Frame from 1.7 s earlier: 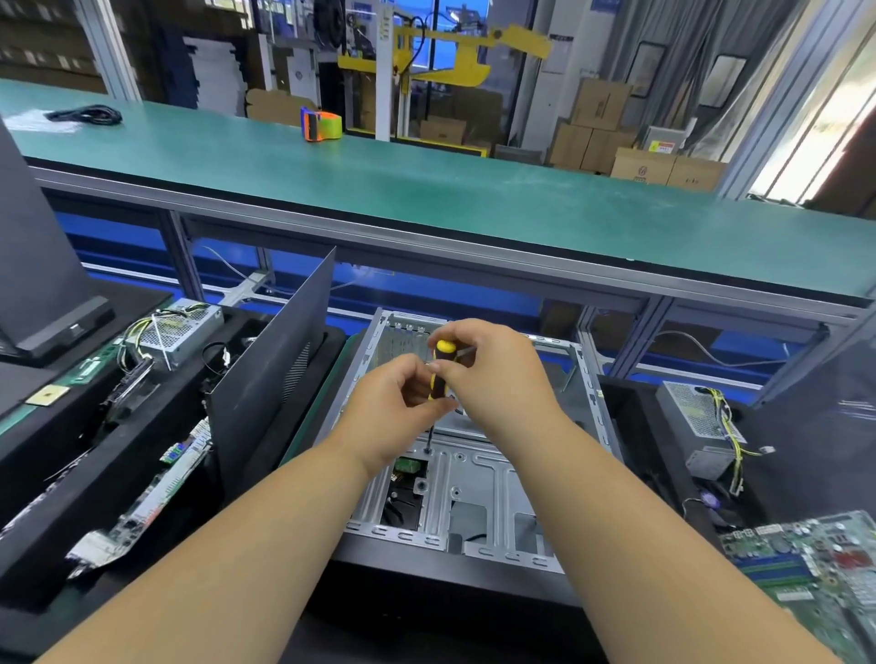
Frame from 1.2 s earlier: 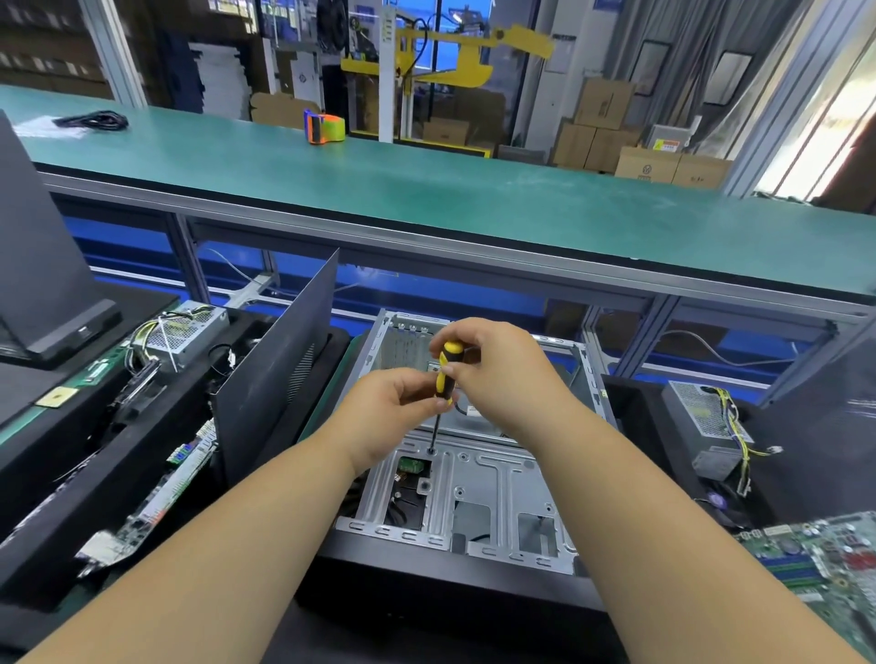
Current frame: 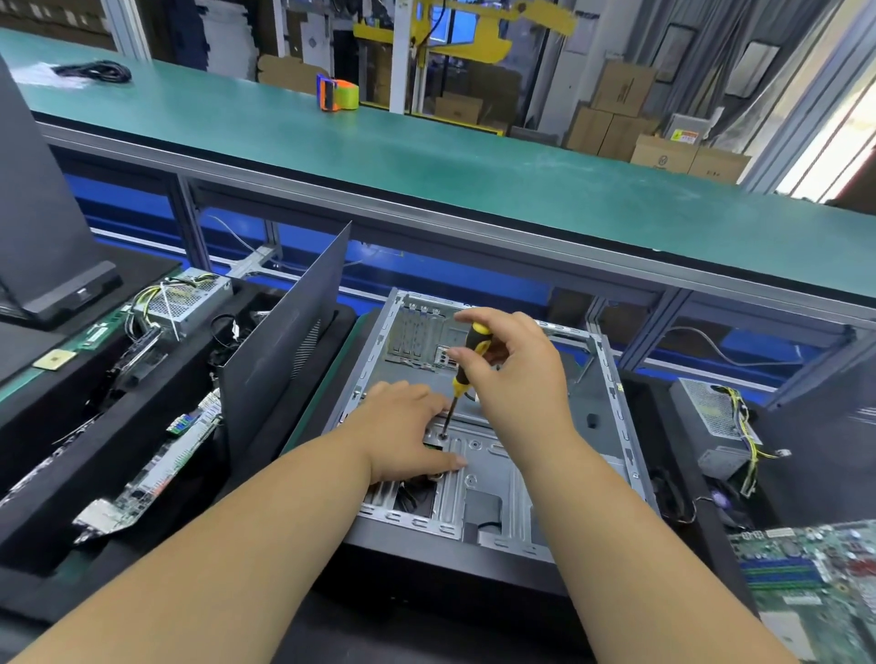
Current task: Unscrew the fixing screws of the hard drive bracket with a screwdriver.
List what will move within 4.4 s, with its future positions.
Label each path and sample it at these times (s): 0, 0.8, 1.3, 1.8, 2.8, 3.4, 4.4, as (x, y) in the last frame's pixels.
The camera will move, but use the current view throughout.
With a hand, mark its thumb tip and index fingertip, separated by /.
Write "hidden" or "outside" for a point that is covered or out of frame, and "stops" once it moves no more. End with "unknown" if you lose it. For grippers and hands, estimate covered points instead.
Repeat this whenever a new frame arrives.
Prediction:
left hand: (468, 459)/(440, 424) (467, 453)/(452, 409) (469, 454)/(455, 402) (464, 441)/(456, 404) (438, 431)/(444, 423) stops
right hand: (452, 347)/(452, 315) (439, 348)/(445, 334) (459, 344)/(464, 322) (452, 343)/(458, 306) (457, 339)/(455, 310) (447, 347)/(451, 328) (455, 358)/(455, 318)

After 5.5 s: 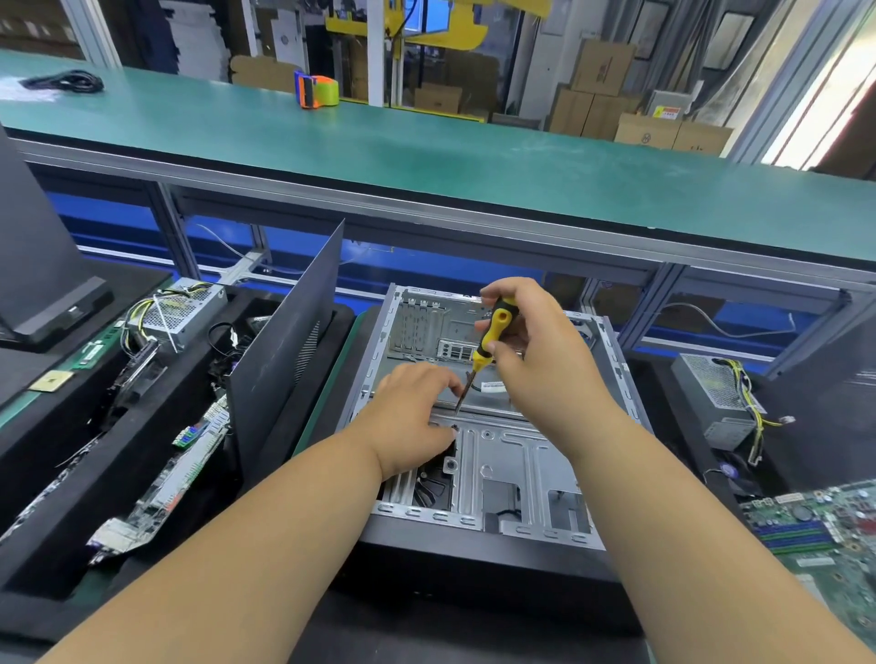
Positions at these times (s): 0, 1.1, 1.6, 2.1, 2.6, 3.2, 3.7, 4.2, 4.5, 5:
yellow and black screwdriver: (485, 352) (582, 314) (717, 383) (761, 467) (747, 407) (568, 346) (448, 361) (473, 395) (478, 407) (476, 406)
left hand: (448, 426)/(464, 390) (460, 382)/(465, 380) (659, 381)/(675, 389) (737, 434)/(762, 437) (721, 434)/(749, 435) (445, 364)/(463, 358) (376, 392)/(392, 379) (441, 453)/(459, 436) (446, 464)/(453, 461) (448, 472)/(447, 462)
right hand: (500, 347)/(480, 300) (580, 327)/(576, 283) (671, 386)/(675, 376) (735, 479)/(743, 485) (733, 413)/(729, 422) (550, 359)/(557, 369) (447, 326)/(447, 339) (472, 357)/(467, 366) (478, 371)/(474, 378) (468, 373)/(465, 372)

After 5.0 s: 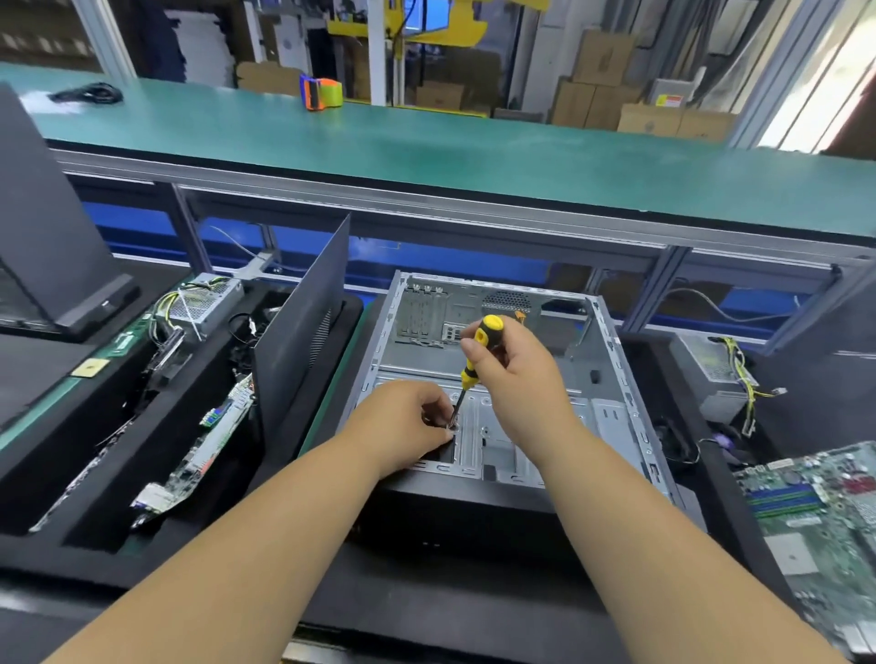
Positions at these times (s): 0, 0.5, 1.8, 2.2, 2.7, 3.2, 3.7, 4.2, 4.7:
left hand: (451, 432)/(449, 423) (452, 431)/(451, 427) (438, 429)/(451, 424) (438, 430)/(452, 421) (441, 429)/(452, 423) (435, 425)/(453, 424) stops
right hand: (465, 338)/(462, 337) (464, 343)/(459, 322) (441, 340)/(463, 323) (444, 337)/(461, 322) (464, 336)/(457, 319) (446, 328)/(455, 327) (449, 329)/(474, 326) (456, 330)/(468, 319) (468, 325)/(447, 317)

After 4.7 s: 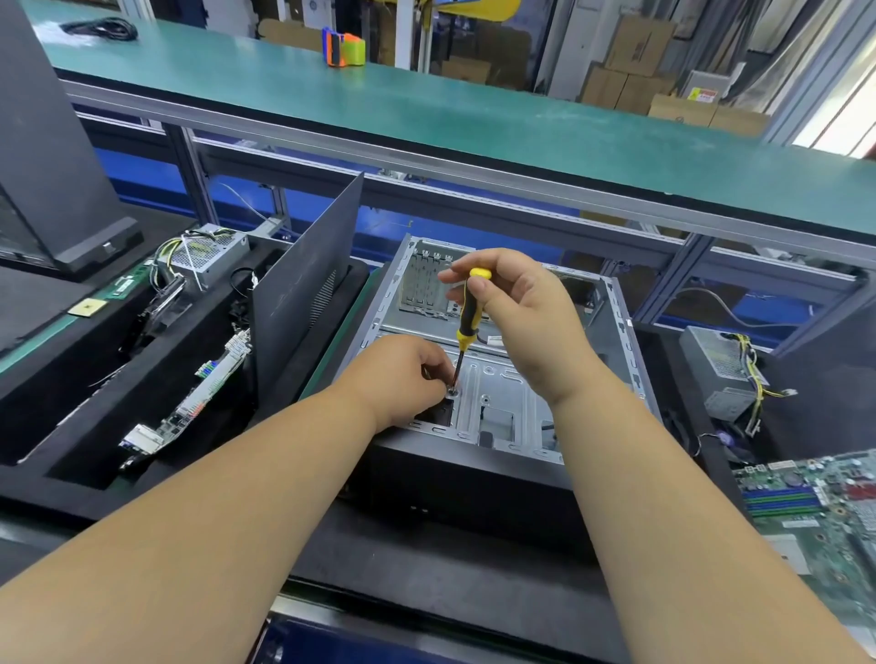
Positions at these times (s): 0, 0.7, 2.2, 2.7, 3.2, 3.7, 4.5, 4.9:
left hand: (436, 383)/(456, 383) (438, 386)/(456, 385) (456, 390)/(458, 378) stops
right hand: (478, 283)/(457, 272) (483, 262)/(471, 278) (466, 257)/(461, 281) (479, 259)/(446, 291) (484, 258)/(453, 291) (485, 253)/(463, 287) (484, 250)/(452, 291) (471, 254)/(464, 279)

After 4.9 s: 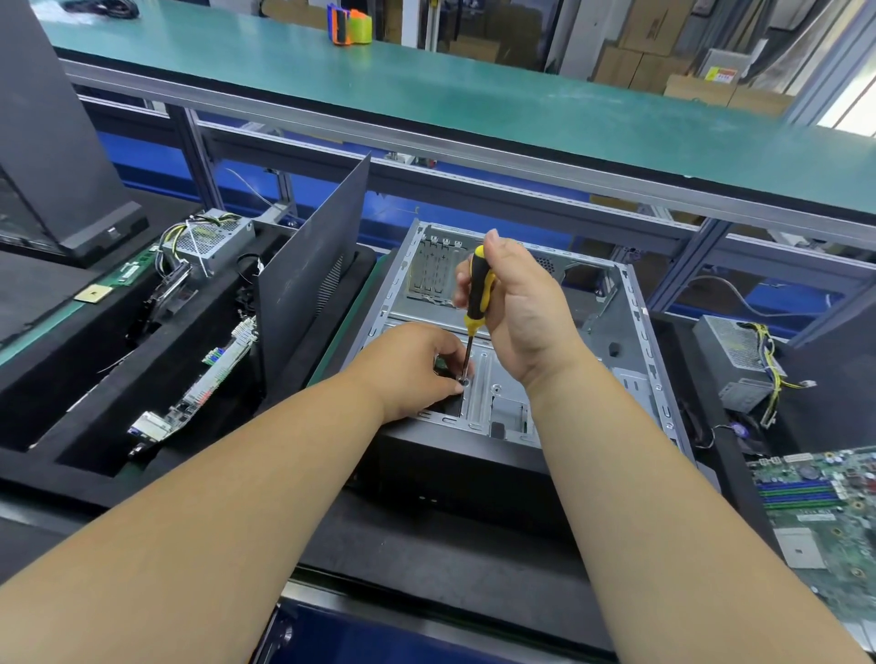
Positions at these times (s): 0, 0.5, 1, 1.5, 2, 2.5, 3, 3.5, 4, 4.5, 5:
yellow and black screwdriver: (475, 309) (482, 310) (480, 308) (479, 311) (481, 310) (483, 310) (492, 315) (488, 318) stops
right hand: (485, 238)/(477, 265) (502, 236)/(471, 279) (495, 236)/(472, 271) (490, 241)/(479, 273) (493, 243)/(477, 271) (501, 240)/(467, 279) (495, 246)/(499, 266) (483, 271)/(483, 276) (443, 274)/(474, 282) (492, 285)/(491, 281) (479, 277)/(484, 272)

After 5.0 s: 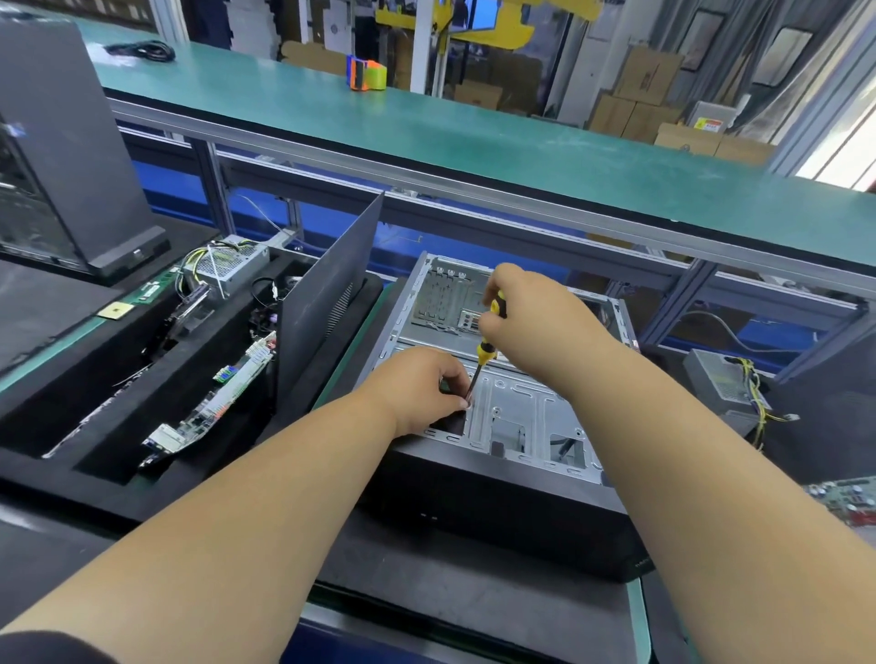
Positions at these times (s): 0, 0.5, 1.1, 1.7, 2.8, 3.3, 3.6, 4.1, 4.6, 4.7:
yellow and black screwdriver: (487, 345) (489, 346) (495, 349) (486, 347) (504, 341) (524, 324) (512, 309) (547, 338) (700, 398) (734, 414)
small metal screw: hidden hidden hidden hidden hidden hidden hidden hidden (631, 410) (663, 425)
left hand: (464, 401)/(466, 399) (466, 400)/(469, 398) (466, 401)/(472, 401) (469, 400)/(464, 396) (474, 390)/(468, 388) (454, 369)/(455, 372) (445, 361)/(452, 355) (456, 366)/(459, 361) (650, 418)/(649, 417) (691, 436)/(684, 434)
right hand: (484, 307)/(488, 303) (487, 312)/(492, 305) (495, 314)/(504, 310) (480, 314)/(489, 312) (500, 304)/(512, 304) (545, 287)/(548, 302) (548, 311)/(538, 319) (519, 373)/(511, 352) (645, 409)/(650, 421) (679, 426)/(687, 439)

